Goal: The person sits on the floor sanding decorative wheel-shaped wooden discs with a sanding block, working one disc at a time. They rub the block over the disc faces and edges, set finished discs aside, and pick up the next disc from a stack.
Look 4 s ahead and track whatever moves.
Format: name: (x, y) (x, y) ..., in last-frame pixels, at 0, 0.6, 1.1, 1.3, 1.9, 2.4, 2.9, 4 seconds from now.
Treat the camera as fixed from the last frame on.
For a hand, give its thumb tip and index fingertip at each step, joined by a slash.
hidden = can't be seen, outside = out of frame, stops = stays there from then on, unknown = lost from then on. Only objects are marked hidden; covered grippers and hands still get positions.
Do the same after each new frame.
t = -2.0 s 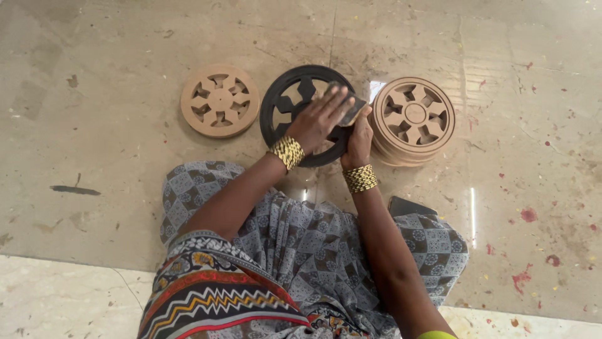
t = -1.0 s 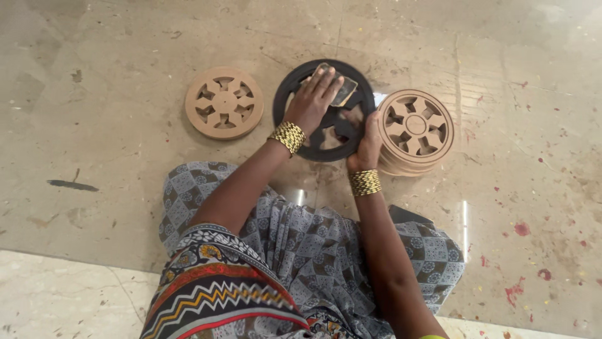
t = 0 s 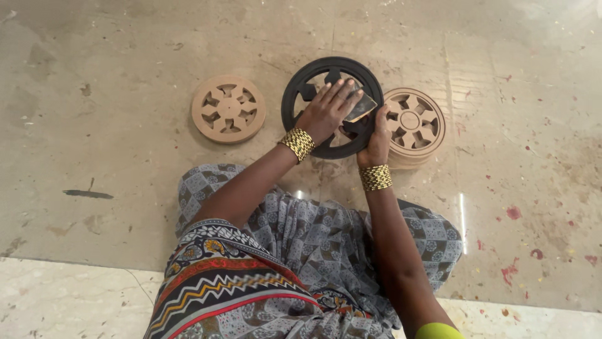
black wheel-shaped disc: (332, 107) (333, 108) (349, 96) (341, 103) (345, 105) (324, 113) (330, 113) (323, 116)
dark grey sanding pad: (356, 103) (308, 29) (342, 131) (351, 138) (321, 104) (348, 100) (343, 90) (349, 94)
left hand: (343, 109)/(360, 89) (308, 56)/(313, 41) (335, 138)/(349, 121) (349, 150)/(360, 129) (315, 113)/(328, 91) (344, 104)/(357, 87) (340, 92)/(357, 75) (345, 100)/(357, 78)
right hand: (388, 108)/(368, 104) (392, 107)/(368, 104) (404, 106)/(383, 96) (397, 102)/(372, 97) (399, 105)/(377, 99) (377, 110)/(359, 104) (384, 108)/(363, 107) (380, 113)/(362, 104)

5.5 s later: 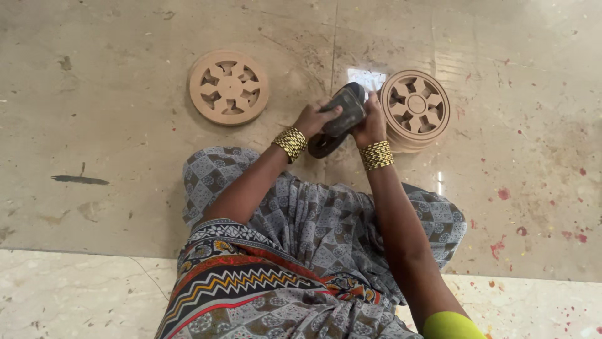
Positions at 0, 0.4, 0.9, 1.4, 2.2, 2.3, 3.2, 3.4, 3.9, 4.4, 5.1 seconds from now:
black wheel-shaped disc: (334, 124) (325, 122) (306, 107) (313, 110) (318, 108) (316, 117) (326, 114) (314, 129) (322, 127) (327, 124) (318, 132)
dark grey sanding pad: (343, 110) (332, 101) (347, 110) (341, 101) (329, 83) (329, 81) (356, 89) (325, 91) (331, 97) (357, 102) (332, 99)
left hand: (340, 108)/(341, 107) (319, 89)/(322, 96) (310, 78)/(295, 63) (320, 81)/(318, 74) (320, 82)/(318, 84) (326, 90)/(318, 87) (322, 118)/(317, 99) (320, 106)/(318, 86) (326, 115)/(328, 98) (324, 122)/(321, 104) (331, 105)/(324, 99)
right hand: (373, 93)/(362, 85) (338, 101)/(337, 96) (350, 110)/(353, 100) (316, 119)/(319, 105) (324, 111)/(326, 89) (333, 98)/(330, 77) (353, 92)/(347, 74) (333, 109)/(327, 87) (340, 113)/(335, 91) (358, 110)/(352, 94) (335, 118)/(340, 97)

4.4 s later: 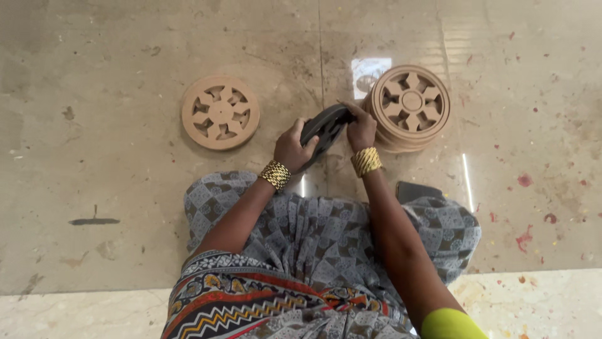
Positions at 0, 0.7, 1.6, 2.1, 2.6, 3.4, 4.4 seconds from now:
dark grey sanding pad: (349, 108) (322, 110) (312, 124) (323, 108) (354, 129) (339, 110) (342, 122)
left hand: (315, 135)/(310, 118) (321, 116)/(314, 111) (298, 106)/(300, 101) (324, 111)/(318, 99) (324, 135)/(319, 115) (324, 129)/(312, 120) (310, 116)/(307, 120)
right hand: (351, 116)/(343, 101) (329, 128)/(330, 107) (312, 152)/(313, 130) (324, 130)/(325, 108) (354, 124)/(347, 109) (344, 123)/(338, 103) (351, 121)/(352, 109)

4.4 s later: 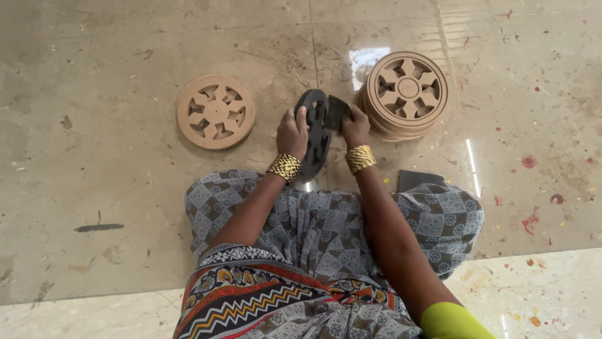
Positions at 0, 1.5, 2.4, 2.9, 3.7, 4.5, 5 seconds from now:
black wheel-shaped disc: (312, 136) (312, 130) (310, 128) (316, 129) (331, 128) (317, 137) (310, 141)
dark grey sanding pad: (338, 113) (327, 128) (329, 119) (335, 129) (356, 103) (341, 134) (320, 107)
left hand: (304, 109)/(302, 114) (305, 97)/(303, 102) (295, 100)/(299, 105) (306, 100)/(306, 98) (326, 133)/(318, 116) (310, 135)/(300, 126) (310, 128)/(302, 114)
right hand: (347, 112)/(347, 99) (328, 134)/(326, 123) (334, 124)/(330, 108) (333, 141)/(334, 121) (356, 108)/(349, 93) (346, 123)/(343, 114) (322, 123)/(314, 100)

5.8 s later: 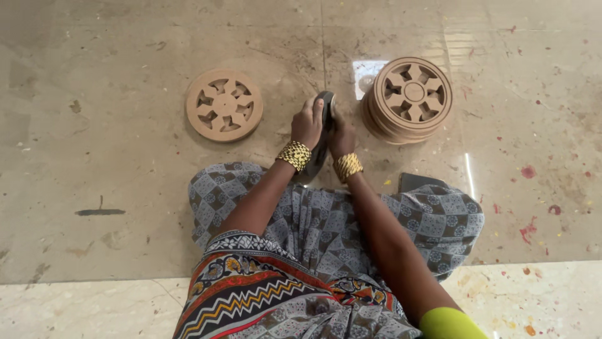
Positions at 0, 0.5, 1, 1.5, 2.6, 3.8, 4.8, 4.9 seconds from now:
black wheel-shaped disc: (319, 137) (308, 133) (327, 131) (322, 129) (325, 124) (326, 133) (329, 137) (330, 136)
dark grey sanding pad: (333, 111) (309, 132) (338, 106) (329, 102) (344, 127) (332, 113) (358, 124) (361, 120)
left hand: (321, 99)/(318, 93) (291, 105)/(291, 106) (329, 113)/(322, 103) (317, 105)/(317, 102) (319, 92)/(320, 92) (315, 104)/(314, 107) (324, 133)/(316, 124) (321, 132)/(310, 121)
right hand: (327, 121)/(330, 100) (320, 142)/(315, 125) (336, 122)/(339, 102) (322, 116)/(336, 89) (350, 133)/(346, 129) (328, 131)/(337, 106) (355, 125)/(349, 109) (365, 123)/(360, 108)

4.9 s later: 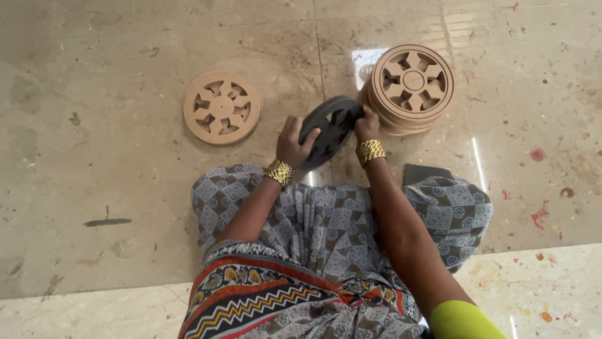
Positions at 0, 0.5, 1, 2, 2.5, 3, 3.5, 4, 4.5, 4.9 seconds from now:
black wheel-shaped disc: (328, 132) (321, 129) (326, 122) (330, 125) (328, 129) (316, 131) (321, 134) (322, 132) (309, 131) (322, 132)
dark grey sanding pad: (360, 113) (321, 107) (362, 104) (318, 104) (354, 126) (321, 108) (349, 122) (313, 113) (357, 116) (337, 113)
left hand: (319, 129)/(307, 118) (313, 122)/(306, 112) (317, 122)/(302, 110) (325, 123)/(317, 115) (323, 127)/(311, 121) (312, 118)/(308, 110) (321, 128)/(313, 118) (319, 123)/(311, 114) (306, 107)/(292, 107) (320, 107)/(313, 109)
right hand: (364, 115)/(358, 100) (321, 119)/(318, 97) (356, 109)/(352, 94) (322, 122)/(313, 105) (355, 123)/(350, 109) (323, 123)/(316, 98) (337, 120)/(336, 103) (321, 123)/(310, 102) (360, 121)/(360, 113) (335, 110)/(336, 109)

